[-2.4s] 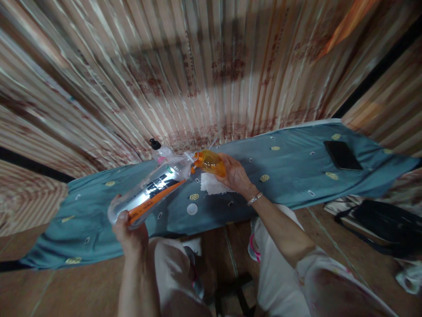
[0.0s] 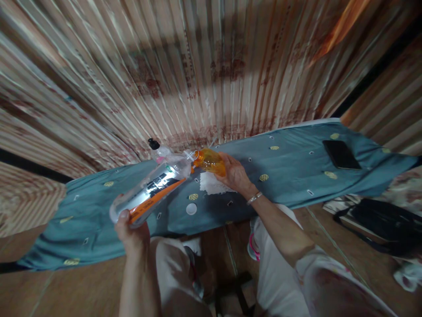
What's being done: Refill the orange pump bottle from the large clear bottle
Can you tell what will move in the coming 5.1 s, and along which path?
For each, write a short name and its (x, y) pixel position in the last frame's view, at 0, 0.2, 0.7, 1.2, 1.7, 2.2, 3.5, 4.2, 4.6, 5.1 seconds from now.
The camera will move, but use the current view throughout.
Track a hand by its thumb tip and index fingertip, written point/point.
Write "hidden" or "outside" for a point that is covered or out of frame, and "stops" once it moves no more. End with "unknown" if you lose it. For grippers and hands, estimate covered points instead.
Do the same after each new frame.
large clear bottle with orange label: (151, 190) (151, 190) (152, 189) (158, 185) (161, 182) (158, 185) (154, 187) stops
left hand: (126, 207)/(127, 198) (127, 207)/(129, 199) (128, 206)/(129, 195) (133, 201)/(133, 186) (135, 200)/(138, 191) (133, 202)/(135, 191) (130, 204)/(131, 199) stops

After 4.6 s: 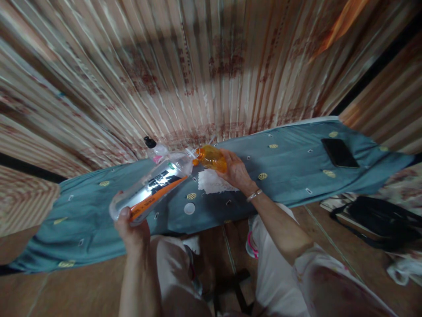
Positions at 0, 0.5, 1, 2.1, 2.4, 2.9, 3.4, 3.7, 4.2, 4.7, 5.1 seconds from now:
large clear bottle with orange label: (151, 188) (151, 188) (151, 187) (151, 187) (151, 187) (153, 186) (156, 184) (158, 182) stops

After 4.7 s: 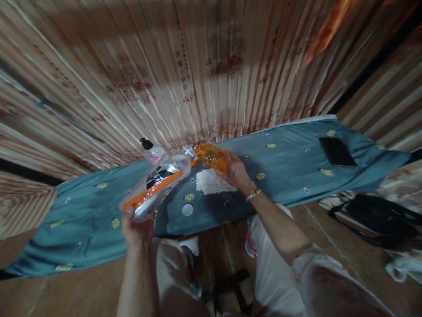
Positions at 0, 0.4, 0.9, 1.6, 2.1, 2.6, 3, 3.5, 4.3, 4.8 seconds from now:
large clear bottle with orange label: (156, 183) (156, 183) (154, 184) (152, 184) (149, 184) stops
left hand: (132, 202)/(136, 196) (133, 203)/(134, 197) (133, 206)/(127, 191) (132, 205)/(125, 192) (129, 205)/(126, 199) stops

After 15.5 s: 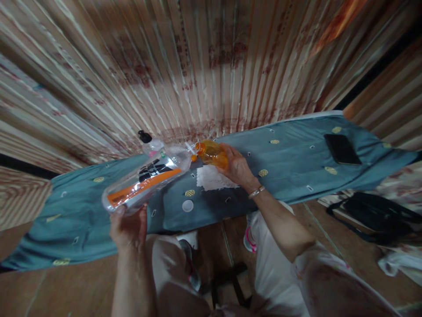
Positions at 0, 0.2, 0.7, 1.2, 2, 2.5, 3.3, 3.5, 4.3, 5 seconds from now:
left hand: (128, 200)/(124, 196) (128, 201)/(124, 199) (126, 201)/(123, 198) (126, 201)/(123, 197) (125, 201)/(122, 197) (126, 201)/(122, 196) (127, 201)/(123, 196) (127, 201)/(122, 196) (124, 201)/(121, 196) (124, 198)/(120, 187)

